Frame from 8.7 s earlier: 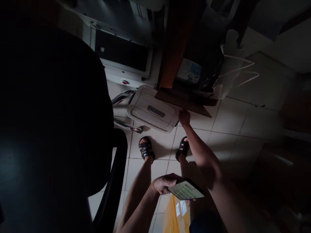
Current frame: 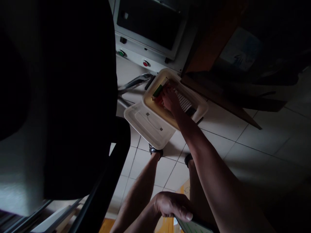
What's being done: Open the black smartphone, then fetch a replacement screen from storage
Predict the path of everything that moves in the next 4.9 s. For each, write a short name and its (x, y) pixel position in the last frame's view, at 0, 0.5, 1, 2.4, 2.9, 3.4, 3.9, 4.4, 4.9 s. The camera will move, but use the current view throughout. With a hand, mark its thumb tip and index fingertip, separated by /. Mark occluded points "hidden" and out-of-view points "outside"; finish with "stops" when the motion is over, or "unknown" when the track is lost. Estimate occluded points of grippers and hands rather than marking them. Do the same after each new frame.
black smartphone with lit screen: (193, 226) (195, 227) outside hidden hidden hidden hidden hidden hidden

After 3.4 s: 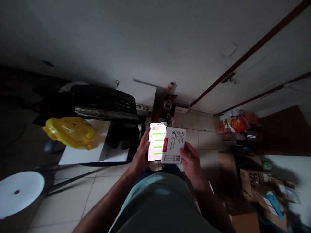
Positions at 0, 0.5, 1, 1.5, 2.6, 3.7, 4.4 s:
black smartphone with lit screen: (157, 142) (159, 144) (165, 153) (171, 150) (174, 149) (175, 138) (173, 137)
white hinged case with red label: (173, 146) (174, 142) (170, 147) (176, 144) (178, 141) (180, 145) (180, 149)
left hand: (149, 140)/(150, 128) (155, 148)/(163, 142) (165, 149)/(163, 147) (170, 142)/(169, 137) (174, 142)/(175, 142) (180, 143)/(180, 151) (177, 147)/(179, 154)
right hand: (181, 149)/(180, 143) (181, 156)/(179, 148) (180, 159)/(179, 152) (193, 142)/(194, 135) (195, 141)/(186, 137) (192, 140)/(189, 140) (192, 138)/(188, 140)

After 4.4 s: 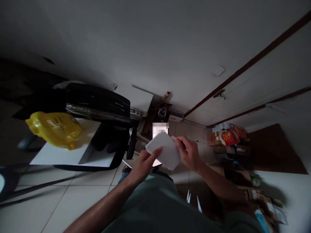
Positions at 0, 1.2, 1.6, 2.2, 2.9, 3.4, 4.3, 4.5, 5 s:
black smartphone with lit screen: (159, 138) hidden (68, 166) (68, 159) stops
white hinged case with red label: (164, 150) (162, 154) (151, 152) (140, 154) (129, 150) (147, 148) (163, 149) (161, 148) (160, 145)
right hand: (176, 140)/(173, 143) (164, 149)/(166, 151) (153, 148)/(156, 149) (142, 150)/(146, 150) (139, 165)/(131, 156) (156, 162)/(149, 155) (180, 135)/(183, 127) (180, 135)/(183, 126) (160, 159)/(160, 154)

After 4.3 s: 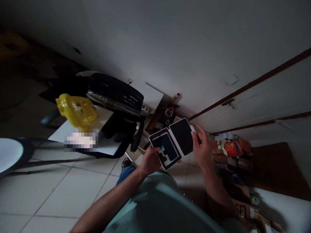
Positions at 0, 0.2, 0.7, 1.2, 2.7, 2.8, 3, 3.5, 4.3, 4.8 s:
white hinged case with red label: (174, 143) (173, 142) (172, 140) (172, 139) (171, 143) (171, 143) (170, 140) (168, 133) (169, 133) (171, 136)
black replacement screen: hidden (165, 147) (164, 146) (164, 146) (185, 140) (186, 140) (184, 140) (180, 140) (175, 141) (178, 138)
right hand: (193, 133)/(195, 126) (192, 133)/(195, 125) (172, 151)/(171, 147) (170, 149)/(171, 146) (187, 146)/(189, 142) (187, 145)/(189, 142) (185, 146)/(187, 142) (179, 145)/(182, 142) (174, 147)/(176, 144) (182, 141)/(182, 137)

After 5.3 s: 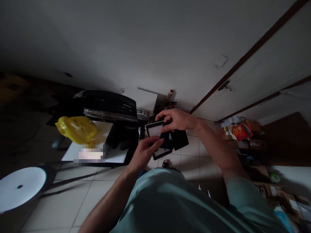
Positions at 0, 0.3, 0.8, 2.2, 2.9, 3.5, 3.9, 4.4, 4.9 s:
white hinged case with red label: (167, 137) (163, 132) (165, 131) (166, 132) (167, 133) (167, 134) (167, 134) (169, 135) (171, 136)
black replacement screen: (167, 137) (163, 132) (165, 131) (162, 138) (159, 141) (161, 140) (162, 140) (164, 142) (164, 142)
left hand: (164, 139)/(164, 142) (162, 136)/(162, 139) (163, 135)/(165, 137) (148, 133)/(154, 126) unknown
right hand: (159, 132)/(155, 122) (171, 127)/(168, 129) (170, 132)/(169, 133) (167, 141)/(167, 135) (165, 146)/(165, 139) (168, 148)/(167, 141) (170, 149)/(168, 142) stops

